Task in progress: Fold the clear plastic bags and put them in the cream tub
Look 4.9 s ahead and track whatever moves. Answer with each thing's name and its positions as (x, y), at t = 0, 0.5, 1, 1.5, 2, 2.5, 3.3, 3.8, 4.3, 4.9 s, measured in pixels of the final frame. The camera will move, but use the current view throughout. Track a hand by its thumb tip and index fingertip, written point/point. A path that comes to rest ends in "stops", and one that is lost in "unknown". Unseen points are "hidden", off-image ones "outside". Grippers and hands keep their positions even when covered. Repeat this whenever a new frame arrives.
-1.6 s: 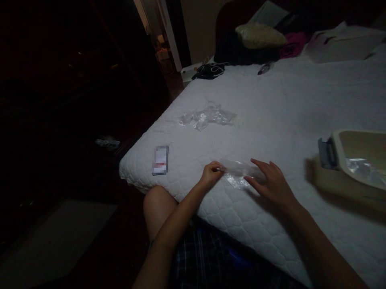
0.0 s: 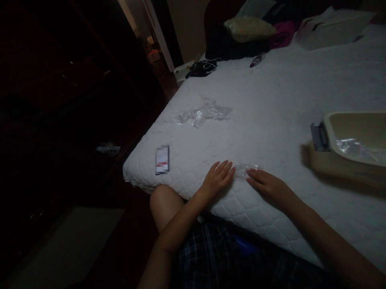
clear plastic bag: (242, 171) (243, 174) (238, 171) (240, 172) (238, 166) (236, 176) (235, 177) (236, 167) stops
left hand: (227, 177)/(234, 172) (221, 187)/(230, 180) (221, 180)/(227, 172) (228, 182)/(230, 171) (229, 186)/(229, 174) (224, 180)/(229, 175) (228, 178)/(230, 174) (228, 175)/(230, 176) (229, 169)/(228, 175) (228, 168)/(227, 174)
right hand: (255, 184)/(245, 181) (268, 175)/(256, 169) (231, 185)/(231, 169) (261, 167)/(256, 160) (250, 178)/(245, 170) (249, 180)/(239, 175) (246, 182)/(240, 176) (243, 177)/(241, 179) (243, 170)/(245, 167) (237, 168)/(233, 164)

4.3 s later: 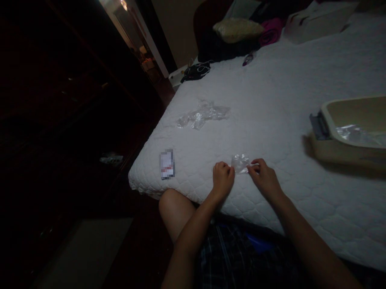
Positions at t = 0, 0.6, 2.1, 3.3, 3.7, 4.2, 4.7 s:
clear plastic bag: (241, 164) (239, 163) (240, 167) (369, 121) outside outside outside
right hand: (248, 166)/(250, 164) (242, 165)/(238, 161) (247, 167)/(246, 163) outside outside outside outside

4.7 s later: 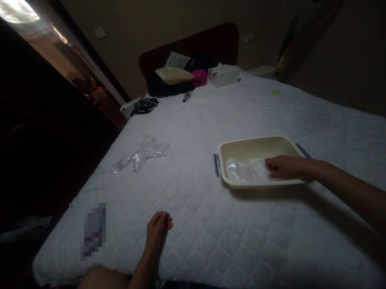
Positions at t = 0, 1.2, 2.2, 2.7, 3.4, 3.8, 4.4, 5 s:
clear plastic bag: (136, 163) (136, 163) (136, 163) (141, 164) (148, 188) (158, 209) (160, 216) (160, 221)
left hand: (167, 213)/(167, 216) (163, 215)/(167, 218) (159, 212)/(160, 208) (160, 213)/(161, 209) (158, 212)/(157, 205) (159, 213)/(158, 207) (152, 214)/(163, 208) (161, 212)/(163, 208)
right hand: (271, 174)/(274, 173) (165, 205)/(163, 201) (156, 172)/(156, 169) (143, 175)/(143, 173) (150, 185)/(155, 183) (163, 206)/(168, 207) (164, 209)/(173, 213) (164, 210)/(171, 211)

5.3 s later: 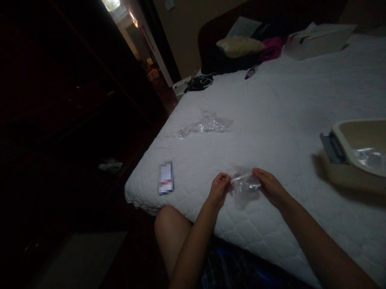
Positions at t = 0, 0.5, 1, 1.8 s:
clear plastic bag: (244, 187) (269, 180) (262, 196) (246, 184)
left hand: (231, 176)/(229, 179) (221, 171)/(224, 177) (245, 189)/(239, 179) (235, 180)/(235, 188)
right hand: (251, 171)/(250, 174) (267, 165)/(263, 171) unknown

